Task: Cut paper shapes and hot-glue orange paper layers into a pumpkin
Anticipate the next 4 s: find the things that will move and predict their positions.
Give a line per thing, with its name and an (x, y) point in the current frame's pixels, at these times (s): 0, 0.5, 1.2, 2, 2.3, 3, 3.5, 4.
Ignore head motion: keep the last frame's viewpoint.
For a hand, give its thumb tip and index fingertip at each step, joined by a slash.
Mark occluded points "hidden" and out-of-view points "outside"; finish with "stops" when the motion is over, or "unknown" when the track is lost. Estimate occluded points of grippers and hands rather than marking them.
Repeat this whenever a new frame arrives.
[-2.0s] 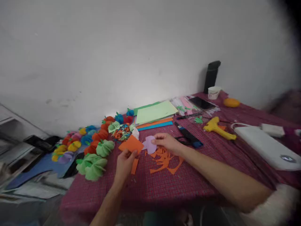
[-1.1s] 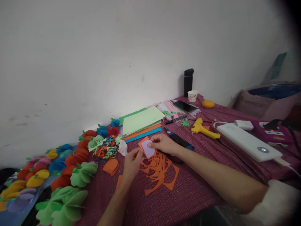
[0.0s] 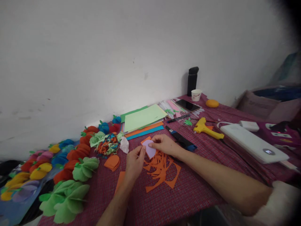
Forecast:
folded orange paper: (145, 142) (145, 143) (146, 143) (146, 143) (147, 143) (153, 143) (154, 141) (155, 139)
lilac paper template: (150, 149) (150, 150) (150, 150) (150, 150) (150, 151) (151, 146) (152, 146) (152, 143)
left hand: (145, 147)/(145, 156) (146, 148)/(145, 157) (146, 148)/(145, 157) (146, 148)/(146, 156) (146, 149)/(146, 158) (147, 149)/(150, 154) (149, 150)/(151, 156) (151, 153)/(153, 155)
right hand: (149, 145)/(151, 147) (148, 146)/(151, 147) (148, 147)/(151, 147) (148, 147)/(152, 147) (148, 146)/(150, 135) (150, 141)/(152, 134) (149, 143)/(149, 140) (150, 139)/(150, 138)

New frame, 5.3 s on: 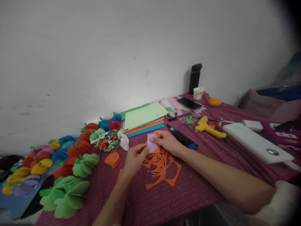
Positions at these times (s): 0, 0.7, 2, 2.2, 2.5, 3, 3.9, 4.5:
folded orange paper: (155, 139) (154, 151) (147, 142) (148, 143) (149, 142) (149, 140) stops
lilac paper template: (152, 143) (152, 147) (144, 141) (146, 142) (147, 144) (148, 144) (148, 144) (148, 146)
left hand: (150, 148)/(152, 146) (149, 147)/(151, 154) (143, 142)/(145, 147) (143, 143)/(146, 147) (146, 144)/(148, 148) (146, 145)/(149, 147) (146, 144)/(150, 145) (151, 148)/(152, 146)
right hand: (150, 140)/(152, 140) (150, 138)/(149, 142) (150, 139)/(150, 137) (150, 139)/(149, 135) (150, 139)/(151, 141) (150, 139)/(151, 141) (149, 140)/(152, 130) (149, 145)/(150, 134)

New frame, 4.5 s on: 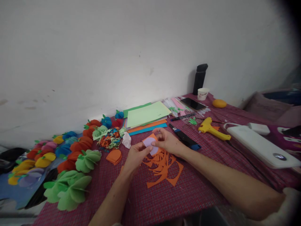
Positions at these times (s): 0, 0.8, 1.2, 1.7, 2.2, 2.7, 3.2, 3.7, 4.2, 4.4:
folded orange paper: (151, 138) (152, 143) (151, 145) (145, 138) (145, 140) (143, 138) (144, 138) (144, 139) (141, 139) (142, 139)
lilac paper template: (150, 145) (151, 149) (152, 152) (144, 142) (145, 145) (143, 143) stops
left hand: (154, 147)/(154, 144) (154, 152)/(154, 150) (155, 154)/(154, 156) (147, 143)/(146, 143) (150, 145)/(151, 144) (148, 142)/(147, 142) (148, 143)/(149, 143) (148, 142)/(149, 142) (146, 142)/(146, 142) (147, 142)/(146, 142)
right hand: (152, 144)/(153, 133) (153, 149)/(151, 137) (153, 151)/(150, 140) (149, 146)/(156, 149) (151, 148)/(156, 152) (149, 150)/(153, 153) (150, 147)/(155, 152) (149, 148)/(155, 152) (148, 154)/(150, 154) (148, 150)/(152, 153)

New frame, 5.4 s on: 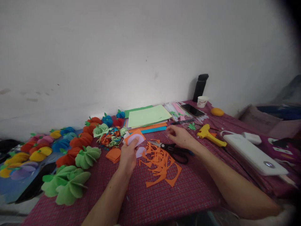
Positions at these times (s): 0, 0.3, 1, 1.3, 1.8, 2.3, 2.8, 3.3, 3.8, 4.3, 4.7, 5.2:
folded orange paper: (135, 134) (131, 134) (120, 132) (120, 132) (122, 134) (122, 134) (122, 134) (122, 134) (122, 135) (127, 135) stops
lilac paper template: (136, 139) (133, 138) (122, 136) (122, 137) (125, 138) (125, 138) (125, 138) (125, 138) (125, 139) (130, 139) (130, 140) (132, 140)
black-handled scissors: (170, 149) (168, 148) (152, 151) (145, 153) (143, 152) (143, 151) (142, 151) (144, 151) (146, 151) (150, 151) (152, 151) (153, 151)
left hand: (140, 137)/(137, 137) (136, 136)/(133, 136) (124, 134)/(123, 134) (125, 134)/(125, 135) (127, 135)/(128, 135) (127, 136)/(127, 137) (127, 136)/(128, 136) (127, 136)/(128, 137) (127, 136)/(128, 137) (131, 137)/(130, 137) (132, 138)/(131, 138) (133, 139)/(133, 138)
right hand: (170, 135)/(167, 132) (178, 155)/(174, 148) (152, 161)/(146, 149) (144, 162)/(141, 151) (140, 161)/(139, 152) (139, 161)/(139, 153) (139, 160)/(140, 154) (141, 160)/(142, 155) (143, 161)/(146, 159) (149, 162)/(149, 158) (150, 161)/(148, 154) (152, 161)/(153, 159)

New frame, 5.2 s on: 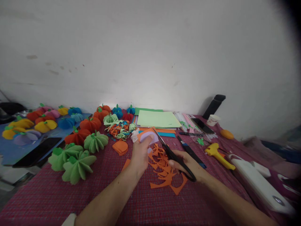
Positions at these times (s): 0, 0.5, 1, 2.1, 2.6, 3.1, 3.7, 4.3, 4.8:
folded orange paper: (148, 132) (147, 132) (148, 132) (150, 135) (153, 137) (156, 139) (157, 141) (158, 142) (159, 143)
lilac paper template: (150, 137) (149, 138) (149, 138) (154, 140) (156, 143) (160, 146) (162, 147) (162, 149) (164, 151)
black-handled scissors: (170, 154) (168, 154) (170, 154) (179, 156) (184, 157) (188, 160) (187, 160) (188, 159) (193, 159)
left hand: (153, 136)/(150, 136) (154, 136)/(151, 136) (153, 136)/(152, 136) (159, 140)/(157, 139) (162, 142)/(161, 142) (165, 146)/(165, 146) (167, 148)/(168, 149) (168, 149)/(168, 150) (170, 152)/(168, 153)
right hand: (168, 164)/(166, 162) (167, 164)/(163, 158) (168, 163)/(166, 161) (179, 166)/(178, 166) (185, 168)/(180, 167) (192, 172)/(187, 169) (191, 171)/(182, 167) (193, 171)/(188, 170) (197, 171)/(186, 165)

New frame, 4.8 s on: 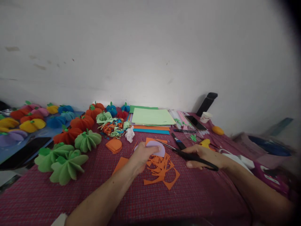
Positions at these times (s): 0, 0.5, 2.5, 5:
folded orange paper: (152, 141) (154, 142) (156, 144) (157, 146)
lilac paper template: (157, 148) (158, 149) (159, 153) (159, 154)
black-handled scissors: (184, 155) (185, 156) (186, 157) (194, 153)
left hand: (162, 149)/(161, 150) (163, 150)/(164, 150) (163, 156)/(164, 154) (162, 158)/(163, 156)
right hand: (188, 166)/(178, 161) (191, 169)/(178, 162) (194, 168)/(179, 159) (201, 164)/(188, 159)

